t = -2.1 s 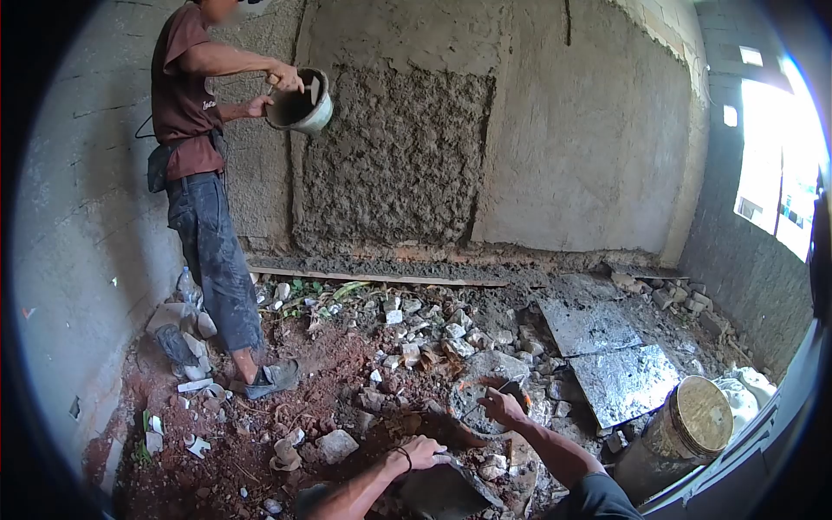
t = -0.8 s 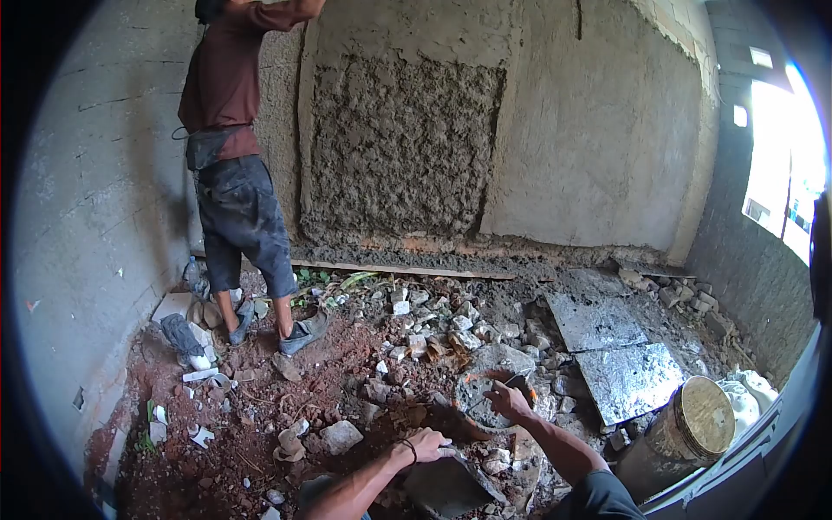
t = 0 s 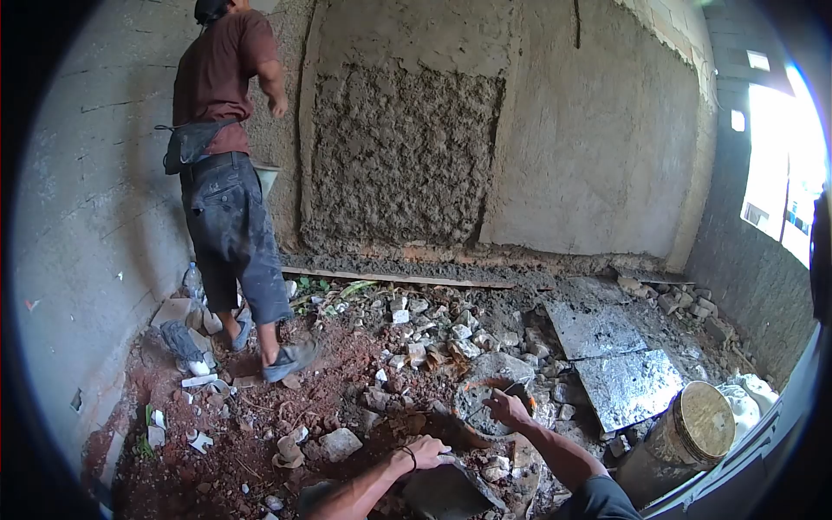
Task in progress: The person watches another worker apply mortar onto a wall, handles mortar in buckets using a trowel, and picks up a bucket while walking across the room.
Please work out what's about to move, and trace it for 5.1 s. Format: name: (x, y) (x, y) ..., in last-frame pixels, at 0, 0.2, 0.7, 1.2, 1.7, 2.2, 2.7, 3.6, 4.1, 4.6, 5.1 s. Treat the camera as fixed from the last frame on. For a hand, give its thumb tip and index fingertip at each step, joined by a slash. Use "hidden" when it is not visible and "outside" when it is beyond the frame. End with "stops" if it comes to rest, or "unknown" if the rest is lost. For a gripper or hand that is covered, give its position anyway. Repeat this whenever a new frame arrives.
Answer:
pale green bucket: (263, 179) (263, 179) (263, 179) (263, 179) (263, 179) (263, 179) (263, 179) (263, 179) (263, 179) (263, 179) (445, 361)
right hand: (486, 402)/(492, 400) (487, 403)/(489, 399) (488, 403)/(488, 400) (485, 401)/(493, 401) (486, 402)/(491, 400) (487, 404)/(488, 399) (486, 399)/(492, 401) (491, 403)/(496, 400) (488, 398)/(497, 399) (489, 399)/(494, 397) (485, 479)/(501, 466)

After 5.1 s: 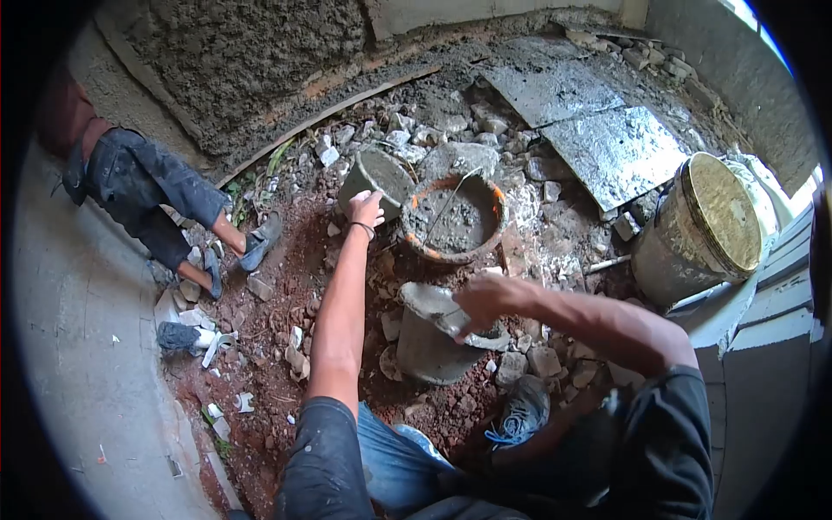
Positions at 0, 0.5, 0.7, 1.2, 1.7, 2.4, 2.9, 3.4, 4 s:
gray mortar-crusted bucket: (445, 334) (457, 344) (458, 348) (457, 344) (452, 329) (457, 333) stops
pale green bucket: (376, 186) (378, 182) (382, 181) (345, 244) (321, 342) (321, 354) (325, 364) (328, 364) (346, 356)
left hand: (380, 186)/(371, 188) (380, 191)/(366, 197) (385, 180)/(380, 187) (314, 215)/(311, 223) (268, 307)/(274, 311) (285, 316)/(286, 332) (307, 333)/(294, 341) (309, 339)/(299, 343) (315, 337)/(309, 337)
right hand: (457, 330)/(476, 302) (494, 360)/(498, 354) (483, 371)/(486, 363) (484, 361)/(502, 362) (384, 372)/(393, 348) (409, 390)/(412, 375) (420, 385)/(415, 375) (421, 386)/(409, 375) (430, 383)/(413, 371)

